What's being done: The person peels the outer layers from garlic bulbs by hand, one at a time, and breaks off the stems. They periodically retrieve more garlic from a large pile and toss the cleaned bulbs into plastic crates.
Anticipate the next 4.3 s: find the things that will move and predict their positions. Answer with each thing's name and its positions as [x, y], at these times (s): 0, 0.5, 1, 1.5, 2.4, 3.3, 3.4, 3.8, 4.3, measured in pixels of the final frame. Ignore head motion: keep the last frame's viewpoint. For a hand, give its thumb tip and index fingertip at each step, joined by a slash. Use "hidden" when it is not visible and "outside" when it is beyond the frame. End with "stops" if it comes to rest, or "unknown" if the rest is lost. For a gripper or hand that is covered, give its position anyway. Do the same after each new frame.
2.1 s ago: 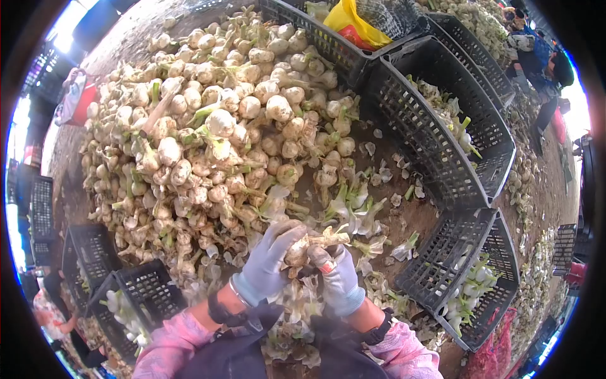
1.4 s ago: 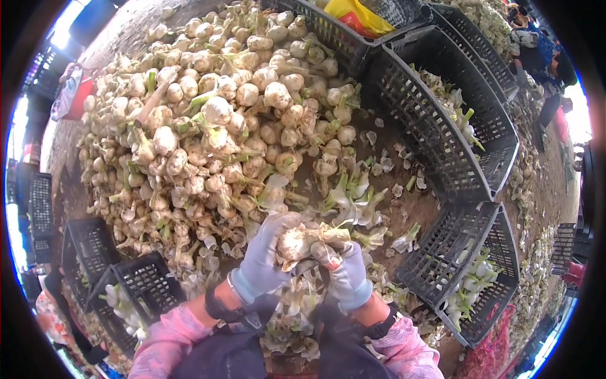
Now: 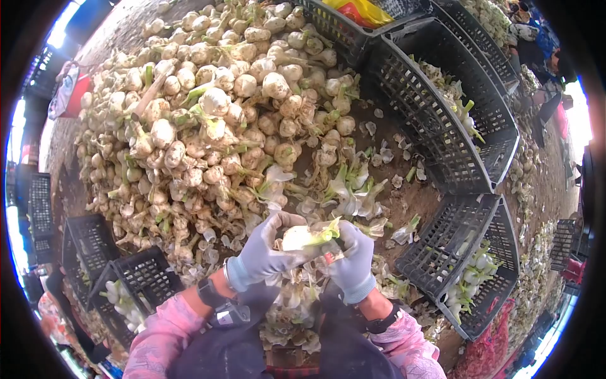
garlic bulb with stem: [298, 239] [313, 257] [303, 245] [327, 251] [326, 235] [180, 247] [123, 267] hidden hidden
garlic bulb with stem: [326, 156] [326, 156] [326, 156] [326, 156] [326, 156] [326, 156] [327, 155] [336, 192] [292, 243]
left hand: [309, 260]/[301, 223] [311, 274]/[315, 226] [311, 266]/[309, 224] [313, 265]/[325, 256] [308, 264]/[305, 243] [190, 243]/[183, 217] [131, 259]/[118, 240] [134, 267]/[118, 238] [306, 265]/[299, 216]
right hand: [321, 242]/[323, 234] [347, 225]/[341, 221] [357, 233]/[365, 205] [346, 269]/[332, 243] [361, 233]/[349, 226] [323, 184]/[314, 163] [327, 165]/[314, 152] [348, 207]/[343, 188] [315, 242]/[306, 236]

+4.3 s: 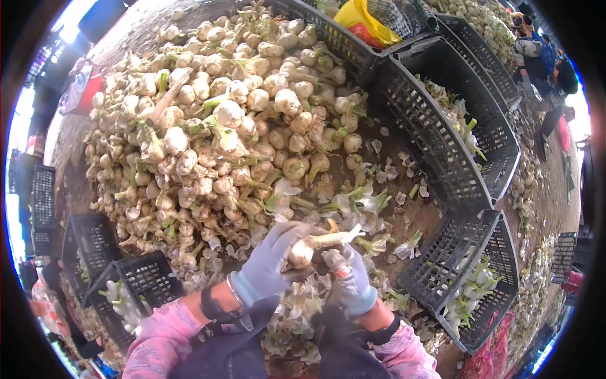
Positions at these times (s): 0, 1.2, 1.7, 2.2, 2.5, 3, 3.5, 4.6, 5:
garlic bulb with stem: [301, 253] [305, 299] [313, 264] [333, 253] [326, 257] [326, 249] [343, 243] [324, 239] [317, 249]
left hand: [311, 275]/[307, 228] [295, 301]/[328, 284] [308, 270]/[313, 247] [296, 285]/[302, 276] [310, 279]/[320, 264] [300, 282]/[296, 266] [263, 223]/[256, 227] [283, 242]/[285, 216] [294, 267]/[308, 253]
right hand: [322, 253]/[313, 247] [328, 252]/[329, 235] [331, 272]/[327, 254] [350, 263]/[347, 250] [331, 281]/[326, 264] [340, 265]/[341, 249] [374, 245]/[364, 236] [353, 239]/[348, 247] [332, 258]/[330, 258]

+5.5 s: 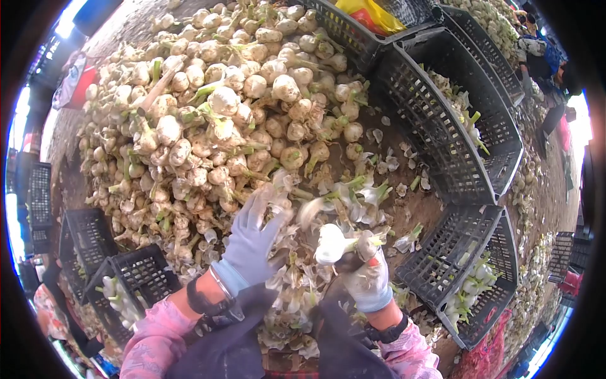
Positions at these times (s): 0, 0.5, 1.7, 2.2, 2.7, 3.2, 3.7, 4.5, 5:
garlic bulb with stem: [330, 244] [160, 248] hidden hidden hidden hidden hidden hidden hidden
garlic bulb with stem: [294, 157] [294, 157] [285, 237] [283, 239] [290, 242] [291, 241] [289, 276] [328, 243] [320, 250]
left hand: [283, 246]/[286, 222] [165, 248]/[165, 229] [301, 261]/[289, 210] [291, 259]/[280, 205] [300, 271]/[282, 204] [295, 258]/[288, 207] [288, 267]/[310, 255] [291, 272]/[294, 249] [301, 271]/[310, 259]
right hand: [365, 241]/[352, 240] [317, 203]/[317, 183] [301, 248]/[298, 233] [309, 251]/[311, 221] [303, 251]/[301, 233] [302, 252]/[305, 234] [307, 261]/[305, 243] [343, 256]/[343, 236] [325, 276]/[319, 251]

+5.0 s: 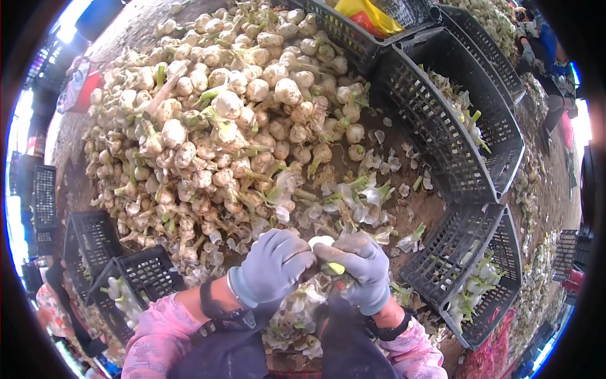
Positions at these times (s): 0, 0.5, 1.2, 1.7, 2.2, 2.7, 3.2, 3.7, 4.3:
garlic bulb with stem: [322, 249] [332, 239] [334, 240] [349, 238] [482, 261] [389, 218] [379, 235] [529, 296] hidden
garlic bulb with stem: [322, 153] [322, 153] [322, 153] [322, 153] [322, 153] [322, 173] [295, 237] [317, 249] [317, 256]
left hand: [303, 269]/[311, 257] [298, 267]/[295, 251] [270, 232]/[270, 226] [324, 255]/[327, 235] [283, 223]/[288, 220] [289, 221]/[279, 193] [304, 247]/[300, 219] [336, 268]/[322, 221] [325, 280]/[320, 227]
right hand: [326, 274]/[320, 249] [352, 241]/[347, 232] [361, 235]/[350, 229] [375, 233]/[360, 228] [465, 204]/[456, 200] [323, 181]/[318, 165] [369, 237]/[377, 220] [393, 258]/[387, 228] [326, 263]/[327, 243]

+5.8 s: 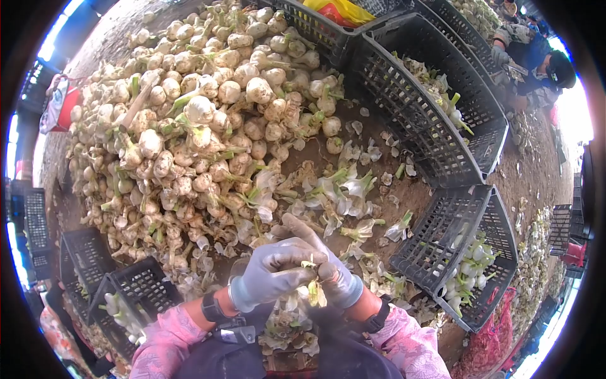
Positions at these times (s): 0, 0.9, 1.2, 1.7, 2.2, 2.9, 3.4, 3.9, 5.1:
garlic bulb with stem: [307, 281] [281, 255] [280, 256] [286, 258] [300, 242] [289, 236] [283, 284] [299, 238] [252, 229]
left hand: [309, 275]/[320, 259] [280, 237]/[289, 224] [280, 236]/[294, 231] [264, 218]/[302, 228] [312, 256]/[297, 222] [286, 248]/[287, 219] [275, 299]/[298, 255] [292, 266]/[283, 217] [230, 217]/[246, 210]
right hand: [337, 273]/[287, 220] [291, 274]/[293, 238] [291, 275]/[290, 249] [306, 252]/[310, 244] [317, 241]/[325, 232] [312, 247]/[308, 242] [364, 229]/[352, 219] [307, 252]/[312, 223] [277, 244]/[286, 218]

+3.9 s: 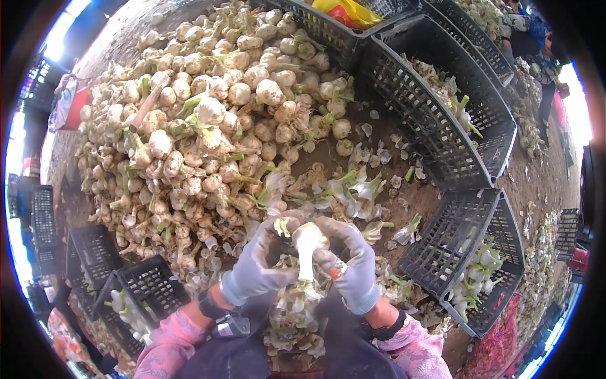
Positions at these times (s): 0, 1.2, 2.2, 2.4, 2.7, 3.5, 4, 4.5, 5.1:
garlic bulb with stem: [308, 240] [263, 231] hidden hidden hidden hidden hidden hidden hidden
garlic bulb with stem: [345, 148] [345, 148] [343, 145] [309, 196] [294, 227] [297, 224] [286, 237] [313, 252] [334, 234]
left hand: [300, 267]/[292, 218] [239, 217]/[256, 211] [288, 242]/[297, 242] [292, 223]/[288, 194] [305, 245]/[290, 204] [287, 225]/[288, 213] [283, 252]/[286, 208] [304, 265]/[312, 240] [281, 258]/[286, 249]
right hand: [315, 253]/[321, 225] [286, 246]/[295, 220] [339, 148]/[345, 138] [330, 199]/[326, 187] [321, 223]/[306, 208] [316, 230]/[314, 220] [332, 223]/[339, 199] [329, 273]/[318, 250] [363, 232]/[356, 218]

